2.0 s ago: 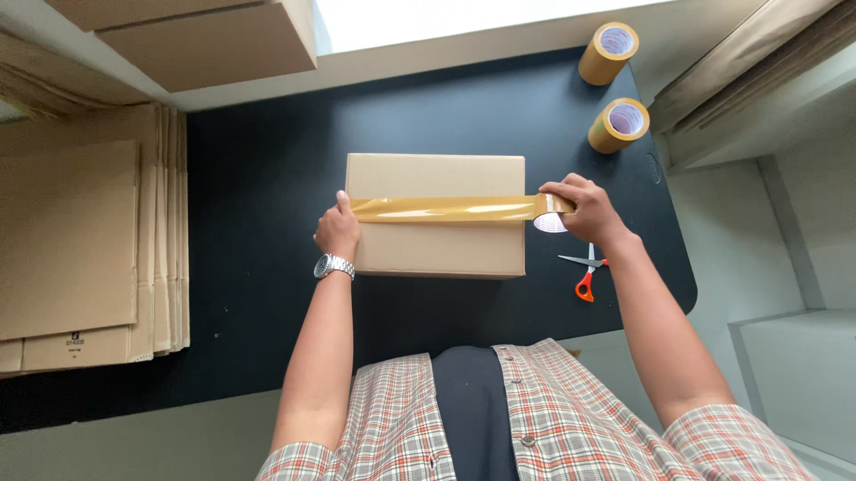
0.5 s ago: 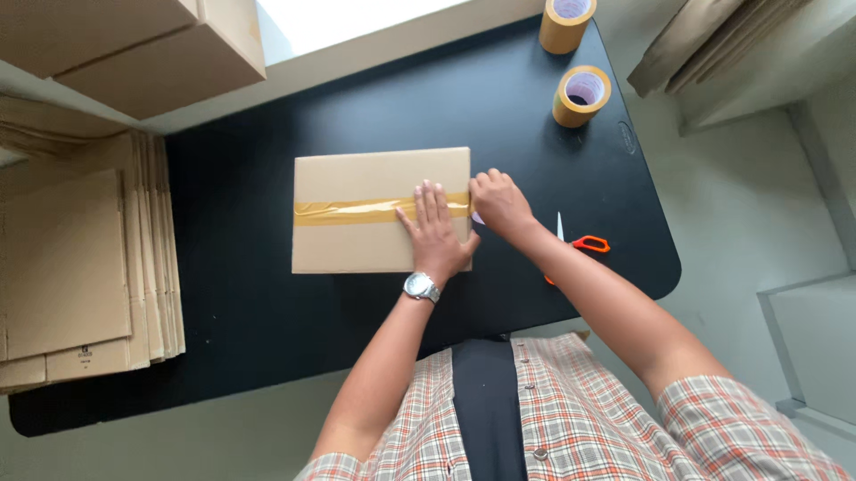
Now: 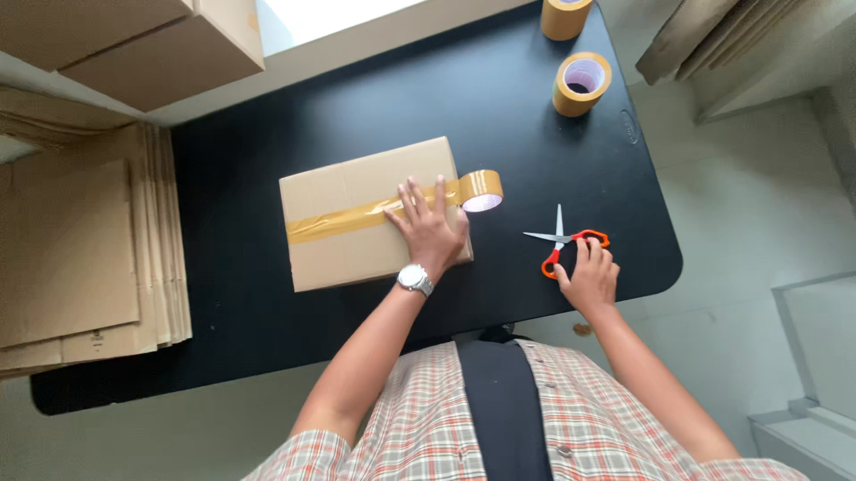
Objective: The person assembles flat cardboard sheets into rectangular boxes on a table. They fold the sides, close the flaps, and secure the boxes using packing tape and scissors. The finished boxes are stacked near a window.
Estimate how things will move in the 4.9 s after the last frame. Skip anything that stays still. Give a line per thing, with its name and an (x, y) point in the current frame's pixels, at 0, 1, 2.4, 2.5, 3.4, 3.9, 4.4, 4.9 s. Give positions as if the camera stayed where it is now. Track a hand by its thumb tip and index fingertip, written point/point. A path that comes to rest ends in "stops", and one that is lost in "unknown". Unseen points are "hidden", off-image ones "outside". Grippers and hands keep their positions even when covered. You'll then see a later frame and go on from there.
taped brown cardboard box: (374, 215) (377, 237) stops
brown packing tape roll: (480, 191) (491, 184) (495, 171) (495, 171) (496, 131) (408, 131) (414, 205) (452, 200)
orange-handled scissors: (562, 243) (488, 260) (489, 213) (488, 214) (544, 234) (555, 238) stops
left hand: (461, 215)/(441, 179) (493, 185)/(492, 179) (494, 172)/(494, 165) (496, 174)/(493, 168) (489, 127)/(503, 110) (400, 141)/(401, 123) (398, 201)/(408, 176) (427, 201)/(424, 204)
right hand: (558, 265)/(580, 239) (492, 276)/(485, 294) (503, 222)/(496, 238) (502, 225)/(496, 239) (537, 254)/(565, 251) (510, 190)/(513, 173) (440, 219)/(451, 128) (471, 190)/(463, 189)

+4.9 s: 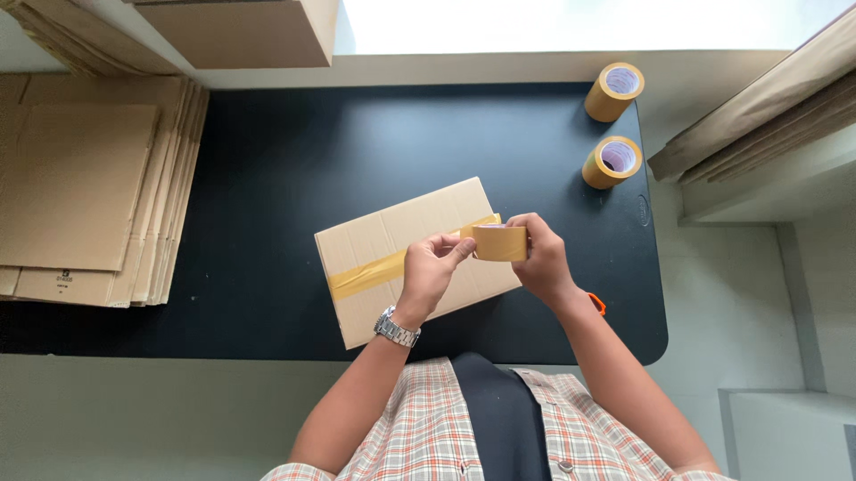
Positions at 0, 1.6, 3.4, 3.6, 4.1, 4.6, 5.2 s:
taped brown cardboard box: (416, 262) (416, 262) hidden (261, 8) outside outside outside
brown packing tape roll: (500, 243) (575, 266) hidden hidden hidden hidden hidden
left hand: (477, 238)/(469, 239) (553, 230)/(564, 204) unknown
right hand: (517, 238)/(513, 236) (563, 277)/(587, 256) unknown

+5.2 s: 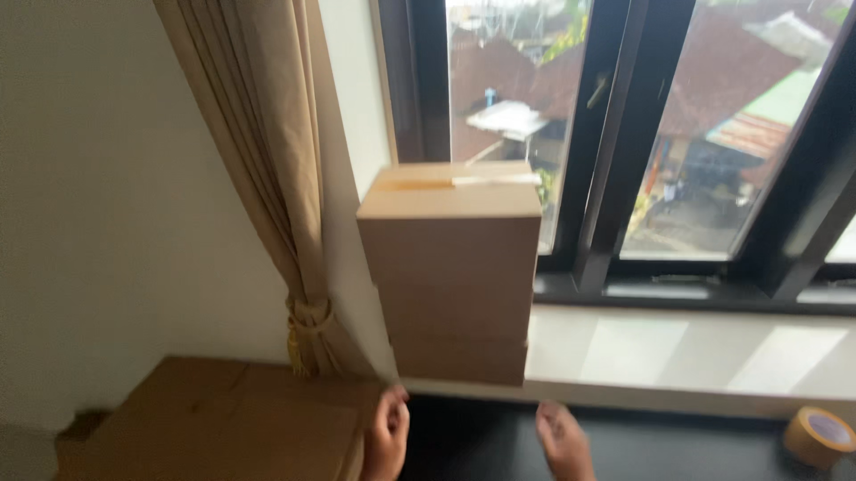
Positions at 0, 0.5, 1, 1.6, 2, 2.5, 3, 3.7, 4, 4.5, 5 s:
foldable cardboard box with logo: (234, 441) (234, 441) (234, 441) (234, 441) outside outside outside outside outside outside outside
left hand: (403, 406)/(399, 392) outside outside outside outside outside outside outside outside outside outside

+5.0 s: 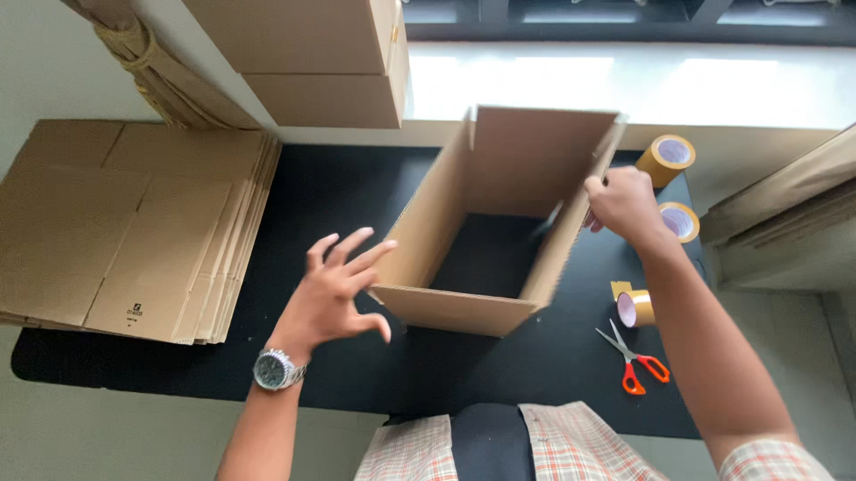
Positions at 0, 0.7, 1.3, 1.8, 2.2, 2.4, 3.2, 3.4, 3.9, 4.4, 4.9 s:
foldable cardboard box with logo: (495, 224) (477, 231) (449, 227) (459, 239) (455, 236) (454, 240) (457, 235) (456, 237) (454, 245) stops
left hand: (399, 336)/(376, 288) (415, 351)/(408, 298) (319, 267)/(349, 231) (351, 201)/(364, 161) (397, 209)/(395, 184) (339, 242)/(366, 239) (375, 265)/(353, 252) (372, 260)/(328, 230) (373, 255)/(357, 225) (386, 244)/(359, 206) (371, 238)/(363, 216)
right hand: (590, 186)/(603, 199) (627, 228)/(662, 201) (614, 196)/(589, 186) (562, 241)/(573, 174) (518, 224)/(535, 178) (510, 262)/(517, 222) (572, 140)/(547, 119) (557, 145)/(539, 144) (490, 254)/(498, 233) (536, 231)/(562, 206) (562, 238)/(557, 218)

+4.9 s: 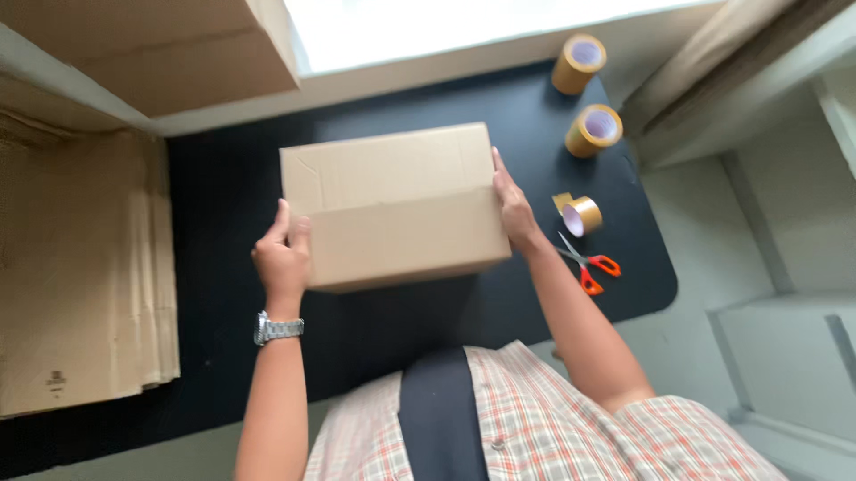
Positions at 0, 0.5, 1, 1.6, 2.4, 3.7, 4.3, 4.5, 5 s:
brown packing tape roll: (582, 216) (580, 218) (552, 137) (299, 173) (311, 197) (310, 220) (314, 222) (297, 231) (302, 227)
foldable cardboard box with logo: (395, 207) (399, 211) (408, 217) stops
left hand: (303, 223)/(286, 202) (302, 230)/(286, 212) (343, 241)/(332, 205) (332, 232)/(330, 215) (258, 212)/(295, 212) (303, 219)/(301, 217) (312, 224)/(307, 224) (315, 233)/(300, 229) (333, 239)/(293, 201)
right hand: (502, 170)/(492, 151) (574, 223)/(591, 213) (568, 150)/(569, 118) (329, 175)/(323, 156) (336, 199)/(332, 182) (330, 223)/(315, 184) (323, 227)/(310, 188) (323, 227)/(311, 188) (331, 232)/(320, 194)

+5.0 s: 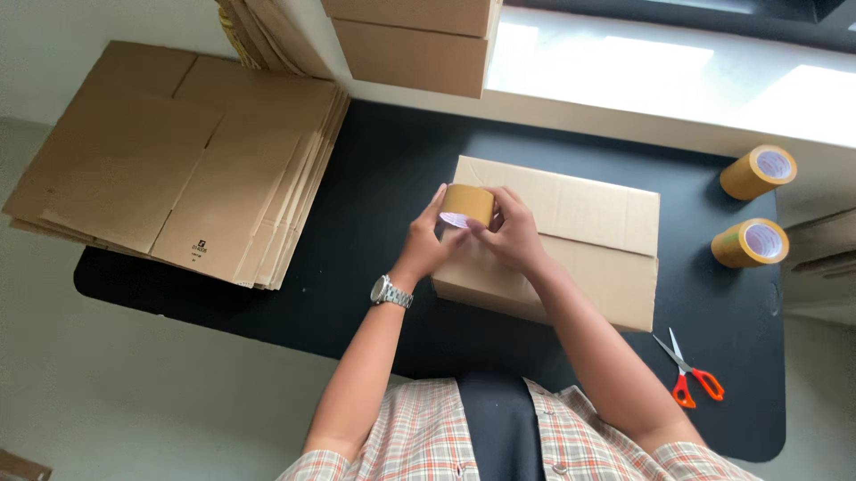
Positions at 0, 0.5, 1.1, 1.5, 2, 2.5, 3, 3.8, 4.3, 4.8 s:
brown packing tape roll: (467, 207) (455, 206) (456, 208) (459, 204) (486, 212) (511, 223) (517, 223) (632, 259) (705, 274) (680, 276)
left hand: (470, 230)/(449, 184) (443, 207)/(444, 223) (457, 217)/(449, 211) (474, 231)/(450, 212) (462, 241)/(453, 195) (459, 213)/(456, 168) (466, 184)/(462, 176) (458, 181)/(453, 178) stops
right hand: (470, 224)/(477, 188) (642, 234)/(662, 230) (607, 241)/(623, 204) (461, 233)/(479, 193) (501, 225)/(507, 199) (522, 238)/(535, 195) (542, 234)/(539, 199) (651, 272)/(666, 232) (729, 277)/(705, 242) (706, 279)/(681, 247)

